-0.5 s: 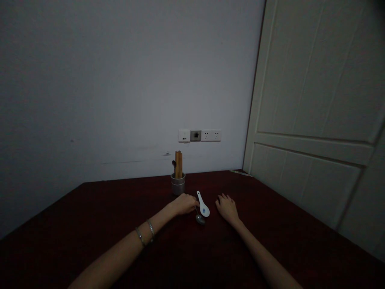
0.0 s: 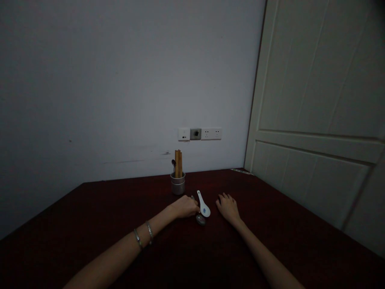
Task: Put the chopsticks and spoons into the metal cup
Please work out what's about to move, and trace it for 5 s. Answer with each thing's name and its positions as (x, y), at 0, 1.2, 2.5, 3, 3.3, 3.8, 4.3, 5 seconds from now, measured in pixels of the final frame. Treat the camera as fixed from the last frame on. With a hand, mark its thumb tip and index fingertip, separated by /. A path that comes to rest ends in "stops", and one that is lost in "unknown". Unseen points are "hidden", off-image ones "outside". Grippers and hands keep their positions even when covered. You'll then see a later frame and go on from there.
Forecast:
large metal spoon: (199, 215) (179, 188) (174, 190) (178, 182) (185, 169) (180, 164) (178, 173) (178, 173)
left hand: (195, 212)/(197, 214) (179, 190)/(177, 191) (175, 187)/(174, 191) (164, 182)/(165, 189) (152, 182)/(153, 188) (150, 186)/(154, 193) stops
right hand: (218, 200)/(219, 196) (219, 201)/(219, 197) (173, 185)/(174, 187) (178, 179)/(179, 183) (186, 167)/(187, 169) (180, 162)/(182, 163) (178, 173)/(179, 175) (178, 175)/(179, 176)

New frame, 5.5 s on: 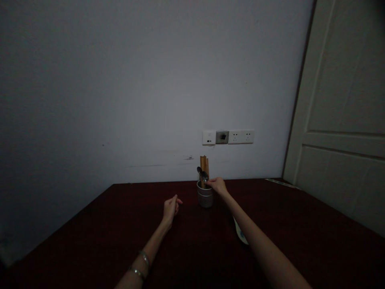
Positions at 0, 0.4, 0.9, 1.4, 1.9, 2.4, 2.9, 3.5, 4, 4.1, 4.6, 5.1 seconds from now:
white ceramic spoon: (239, 230) (239, 230) (239, 230) (239, 230) (239, 230) (239, 230) (239, 230) (239, 230) (239, 226) (239, 225) (241, 227) (219, 215)
left hand: (177, 194)/(181, 203) (178, 195)/(181, 203) (177, 195)/(181, 203) (178, 195)/(181, 204) (178, 196)/(181, 203) (180, 198)/(181, 204) (175, 189)/(176, 196) (233, 210)/(230, 204) (232, 204)/(231, 206) (234, 205)/(232, 208) (235, 203)/(233, 208) (215, 191)/(214, 195)
right hand: (206, 183)/(206, 184) (206, 183)/(207, 185) (207, 182)/(208, 184) (230, 180)/(230, 185) (249, 206)/(249, 202) (254, 217)/(253, 214) (257, 222)/(253, 214) stops

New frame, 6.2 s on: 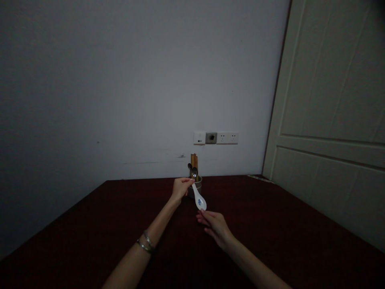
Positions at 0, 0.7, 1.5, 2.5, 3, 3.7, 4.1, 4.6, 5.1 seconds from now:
white ceramic spoon: (199, 199) (206, 187) (201, 166) (197, 179) stops
left hand: (194, 180)/(194, 182) (200, 198)/(197, 202) (199, 202)/(197, 211) (200, 201)/(198, 211) (199, 203)/(198, 211) (199, 204)/(198, 212) (199, 202)/(198, 210) (176, 192)/(177, 199) (174, 204)/(175, 203)
right hand: (201, 209)/(198, 214) (214, 181)/(212, 181) (204, 156)/(205, 159) (198, 176)/(199, 179) (199, 176)/(200, 182) (208, 179)/(210, 183) (213, 196)/(214, 195) (218, 209)/(219, 204) (219, 210)/(219, 204)

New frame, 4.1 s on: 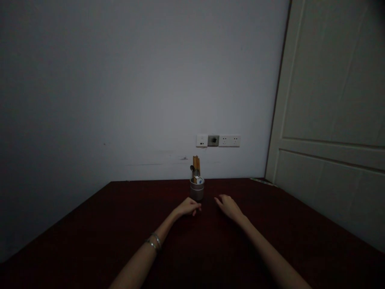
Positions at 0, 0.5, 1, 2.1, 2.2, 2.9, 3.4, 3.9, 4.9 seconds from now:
large metal spoon: (197, 177) (197, 177) (197, 177) (197, 177) (197, 177) (197, 176) (197, 177) (192, 176) (122, 184)
white ceramic spoon: (200, 181) (200, 181) (200, 181) (200, 181) (200, 181) (200, 181) (200, 181) (195, 181) (124, 188)
metal cup with chopsticks: (197, 189) (197, 189) (197, 189) (197, 189) (197, 189) (198, 189) (198, 189) (193, 190) (121, 200)
left hand: (201, 204)/(201, 212) (179, 193)/(180, 200) (177, 205)/(178, 204) (186, 194)/(182, 188) (189, 190)/(184, 184) (202, 187)/(192, 180) (203, 187)/(194, 181) (198, 187)/(190, 181) (126, 195)/(119, 189)
right hand: (215, 198)/(217, 197) (221, 211)/(222, 207) (222, 211)/(222, 206) stops

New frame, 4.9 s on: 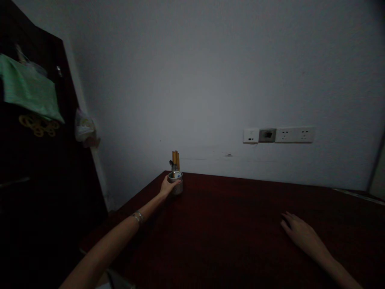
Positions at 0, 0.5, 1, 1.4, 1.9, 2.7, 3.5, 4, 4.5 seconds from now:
left hand: (179, 181)/(173, 175) (181, 186)/(175, 180) (181, 187)/(175, 179) (182, 188)/(174, 179) (179, 197)/(173, 181) (161, 187)/(160, 186) stops
right hand: (281, 222)/(282, 215) (281, 222)/(283, 216) (282, 222)/(282, 216) (282, 221)/(282, 215) (282, 221)/(282, 215) (211, 181)/(209, 178) (182, 174)/(184, 178) (180, 174)/(181, 175) (180, 177)/(181, 178)

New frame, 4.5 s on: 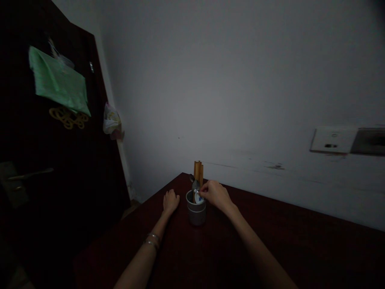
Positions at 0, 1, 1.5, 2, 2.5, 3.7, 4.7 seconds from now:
white ceramic spoon: (199, 198) (199, 185) (208, 177) (191, 160) (190, 159) (220, 192) (222, 193)
left hand: (177, 196)/(175, 193) (177, 171)/(179, 174) (212, 186)/(210, 191) (199, 163)/(201, 169) (200, 163)/(202, 165) (192, 174)/(191, 177) (194, 184)/(190, 186)
right hand: (200, 193)/(201, 193) (204, 175)/(204, 176) (216, 163)/(214, 164) (210, 167)/(206, 169) (198, 170)/(197, 175) (226, 195)/(227, 197) (230, 196)/(231, 200)

